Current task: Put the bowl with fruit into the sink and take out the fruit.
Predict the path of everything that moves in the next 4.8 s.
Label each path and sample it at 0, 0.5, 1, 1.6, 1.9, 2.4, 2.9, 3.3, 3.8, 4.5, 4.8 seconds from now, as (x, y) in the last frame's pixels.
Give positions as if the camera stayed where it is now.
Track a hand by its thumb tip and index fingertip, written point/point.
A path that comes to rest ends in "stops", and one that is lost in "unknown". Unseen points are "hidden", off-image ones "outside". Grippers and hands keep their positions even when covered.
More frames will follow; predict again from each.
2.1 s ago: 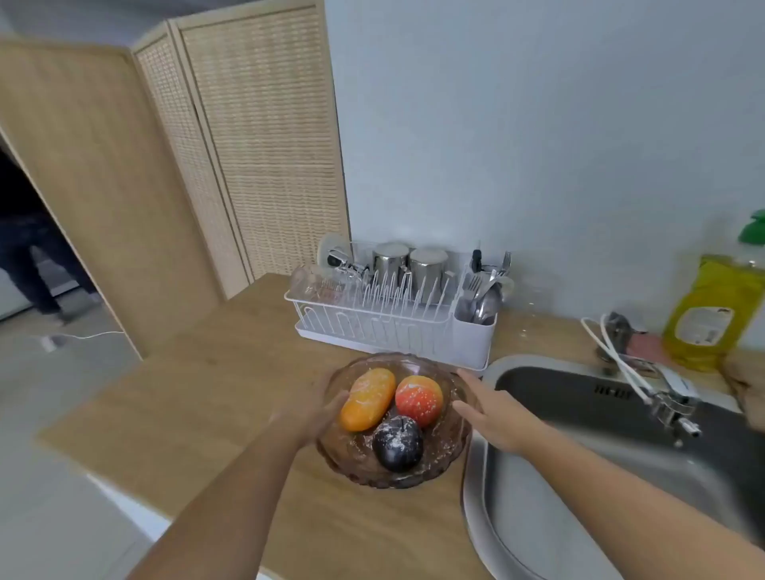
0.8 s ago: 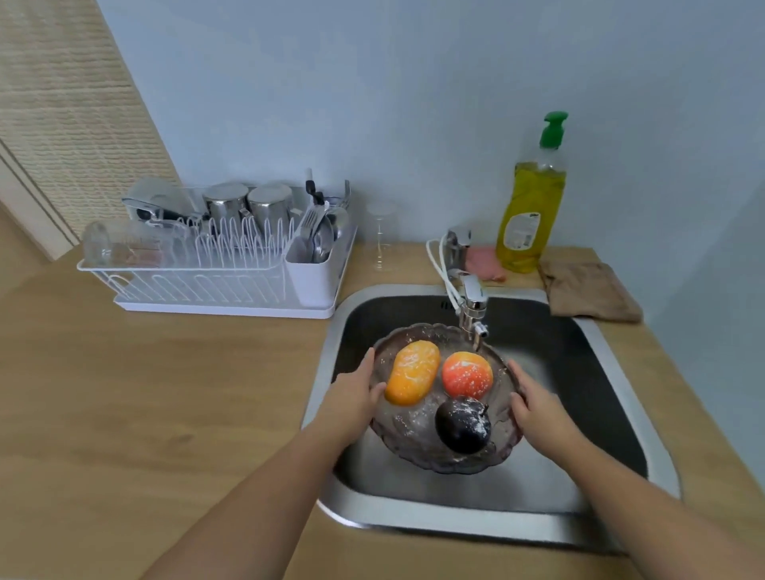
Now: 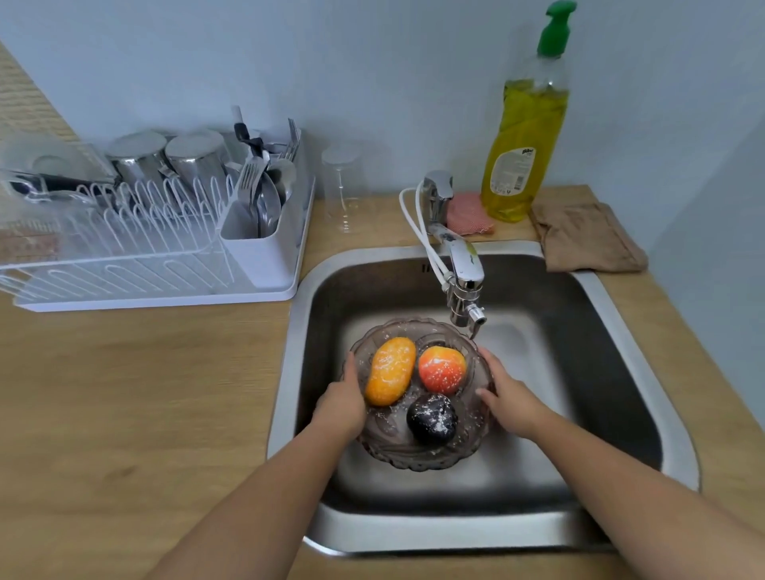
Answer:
yellow-orange mango: (390, 371) (398, 356) (398, 356) (398, 356) (398, 356) (398, 356) (398, 356) (398, 356) (398, 356) (398, 356) (395, 370)
red-yellow apple: (441, 370) (443, 370) (442, 369) (509, 331) stops
dark purple plum: (432, 419) (428, 421) (428, 421) (428, 421) (428, 421) (428, 421) (425, 417) (453, 381) (525, 375) stops
left hand: (347, 397)/(348, 344) (423, 372)/(418, 327) (434, 378)/(433, 336) (498, 339)/(494, 303) (500, 344)/(498, 310) (450, 372)/(445, 337) (421, 438)/(413, 392) (441, 402)/(447, 358) (512, 386)/(523, 346) (483, 372)/(482, 340) (404, 370)/(395, 328)
right hand: (476, 389)/(479, 343) (472, 377)/(472, 338) (460, 377)/(462, 343) (524, 344)/(534, 310) (525, 349)/(533, 318) (503, 386)/(489, 356) (451, 431)/(430, 383) (472, 401)/(464, 352) (543, 398)/(539, 355) (551, 372)/(546, 336) (447, 383)/(444, 339)

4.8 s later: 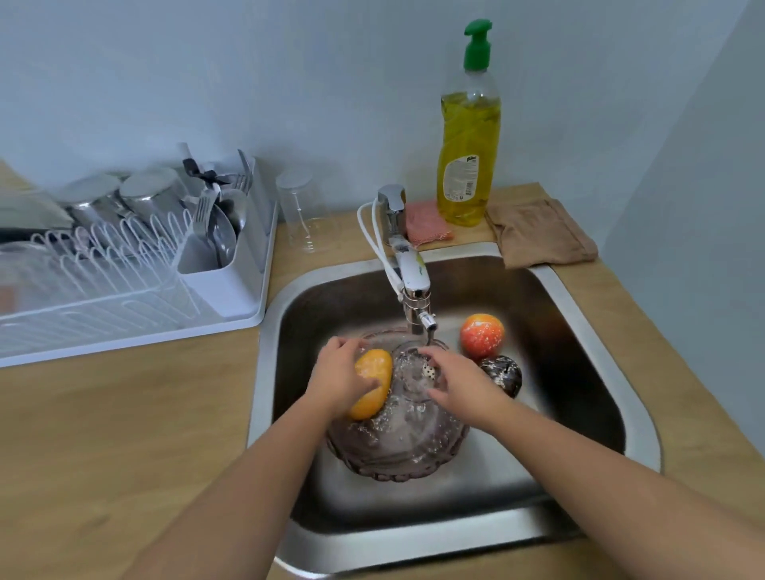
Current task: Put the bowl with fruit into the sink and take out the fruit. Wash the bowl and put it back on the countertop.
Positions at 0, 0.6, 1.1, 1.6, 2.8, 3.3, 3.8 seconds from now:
yellow-orange mango: (371, 383) (377, 379) (458, 380) (515, 423) stops
left hand: (380, 381)/(368, 341) (370, 418)/(361, 356) (451, 426)/(444, 350) (508, 466)/(504, 385) (396, 348)/(391, 362) (393, 253)/(405, 232) (389, 250)/(406, 235)
right hand: (422, 390)/(416, 346) (384, 408)/(392, 350) (464, 422)/(476, 358) (529, 466)/(536, 402) (508, 321)/(514, 328) (403, 214)/(393, 189) (403, 207)/(397, 181)

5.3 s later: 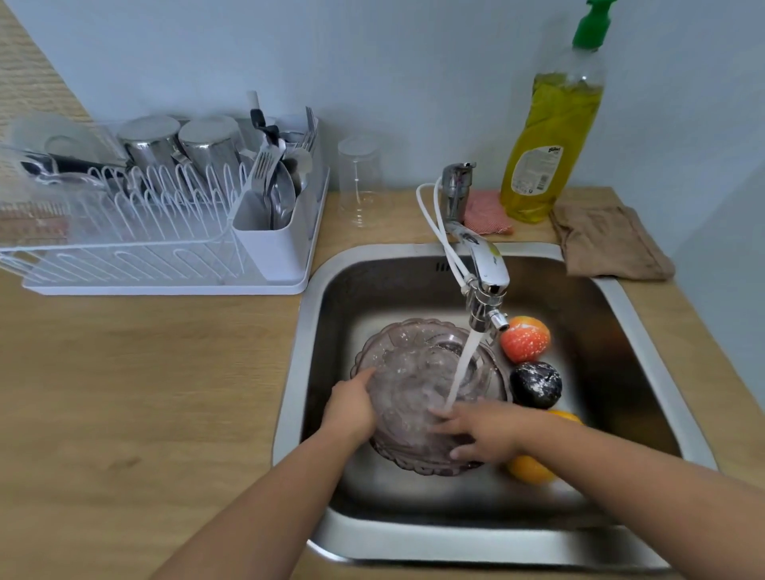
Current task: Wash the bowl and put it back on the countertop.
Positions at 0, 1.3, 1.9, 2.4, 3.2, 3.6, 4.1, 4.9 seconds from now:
scalloped tinted glass bowl: (428, 396) (407, 366) (426, 400) (443, 412) (448, 421) (453, 429) (413, 390) (430, 377)
left hand: (369, 398)/(375, 364) (348, 354)/(374, 283) (362, 375)/(372, 320) (373, 396)/(377, 352) (366, 406)/(377, 358) (376, 408)/(386, 360) (340, 370)/(354, 315) (351, 370)/(355, 317)
right hand: (449, 448)/(424, 419) (422, 455)/(417, 408) (428, 386)/(447, 351) (453, 404)/(468, 355) (451, 376)/(453, 333) (405, 370)/(402, 325) (408, 461)/(399, 434) (392, 420)/(375, 387)

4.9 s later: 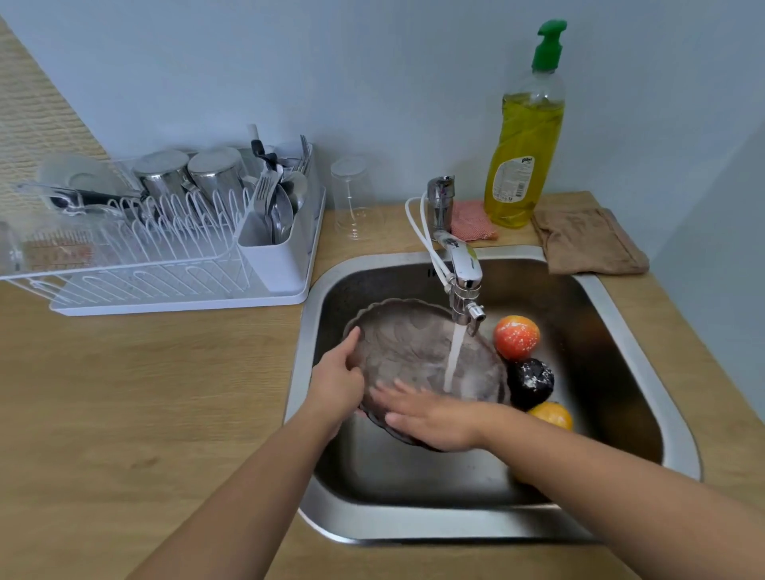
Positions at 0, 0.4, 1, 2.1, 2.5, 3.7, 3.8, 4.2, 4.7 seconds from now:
scalloped tinted glass bowl: (424, 373) (422, 383) (463, 378) (488, 377) (488, 387) (481, 388) (478, 388) (459, 416) (463, 373)
left hand: (350, 370)/(353, 322) (356, 373)/(356, 329) (393, 376)/(391, 331) (478, 430)/(470, 404) (463, 396)/(452, 367) (439, 390)/(442, 359) (436, 366)/(431, 319) (470, 353)/(467, 308) (498, 449)/(507, 415)
right hand: (390, 414)/(374, 386) (470, 388)/(462, 353) (531, 371)/(512, 334) (564, 367)/(556, 325) (560, 374)/(551, 330) (552, 380)/(547, 334) (549, 384)/(542, 337) (537, 399)/(525, 348) (536, 376)/(529, 330)

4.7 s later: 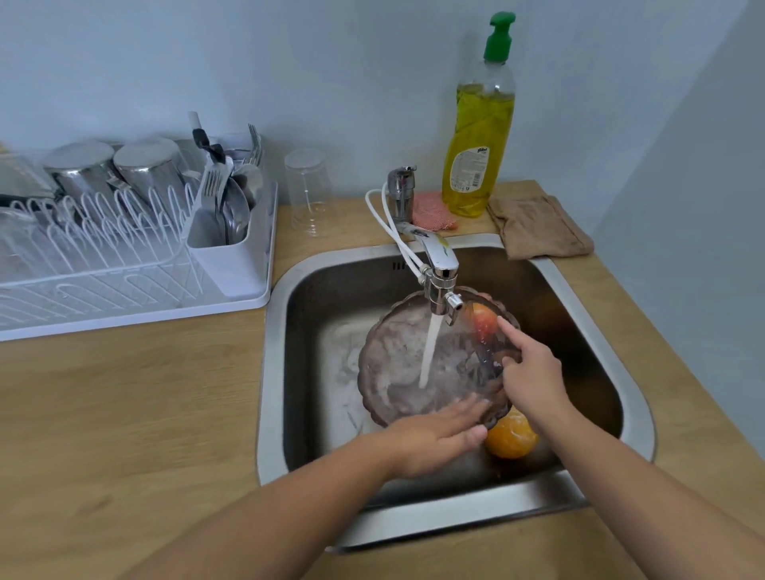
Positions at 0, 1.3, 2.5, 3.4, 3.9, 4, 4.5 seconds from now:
scalloped tinted glass bowl: (438, 362) (435, 351) (424, 376) (384, 388) (350, 384) (342, 376) (328, 360)
left hand: (480, 432)/(483, 398) (459, 414)/(452, 384) (381, 373)/(374, 318) (319, 360)/(319, 321) (289, 323)/(309, 294) (293, 318)/(309, 285) (262, 351)/(286, 282)
right hand: (507, 358)/(497, 314) (506, 346)/(503, 302) (489, 360)/(477, 317) (429, 439)/(427, 393) (377, 458)/(376, 454) (365, 455)/(361, 437) (343, 449)/(381, 372)

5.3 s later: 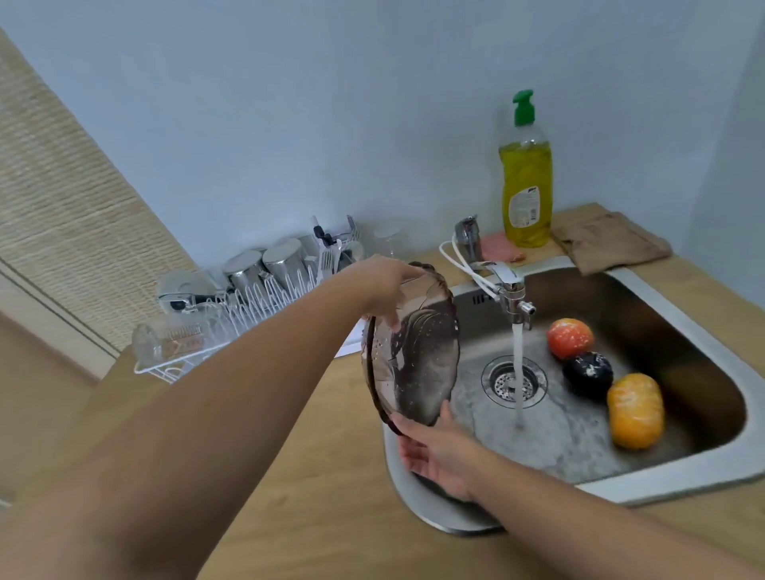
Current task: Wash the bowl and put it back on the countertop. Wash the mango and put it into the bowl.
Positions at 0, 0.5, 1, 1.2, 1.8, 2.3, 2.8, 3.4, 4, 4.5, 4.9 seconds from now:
scalloped tinted glass bowl: (412, 348) (416, 351) (417, 357) (417, 357) (422, 357) (413, 370) (334, 407) (316, 415) (294, 423) stops
yellow-orange mango: (635, 410) (635, 410) (635, 410) (635, 410) (635, 410) (635, 410) (635, 410) (635, 410) (632, 409) (630, 407) (619, 404)
left hand: (395, 326)/(425, 266) (401, 320)/(431, 263) (420, 326)/(442, 272) (414, 327)/(436, 272) (401, 337)/(414, 276) (378, 389)/(352, 312) (299, 455)/(243, 411) (275, 455)/(226, 428) (496, 390)/(477, 356) (617, 413)/(599, 401) (614, 414)/(595, 400)
right hand: (387, 426)/(438, 393) (394, 417)/(441, 391) (396, 432)/(441, 401) (403, 428)/(445, 398) (423, 430)/(451, 402) (461, 424)/(483, 355) (385, 408)/(376, 343) (348, 414)/(344, 354) (561, 386)/(556, 388) (641, 410)/(653, 398) (633, 419)/(635, 372)

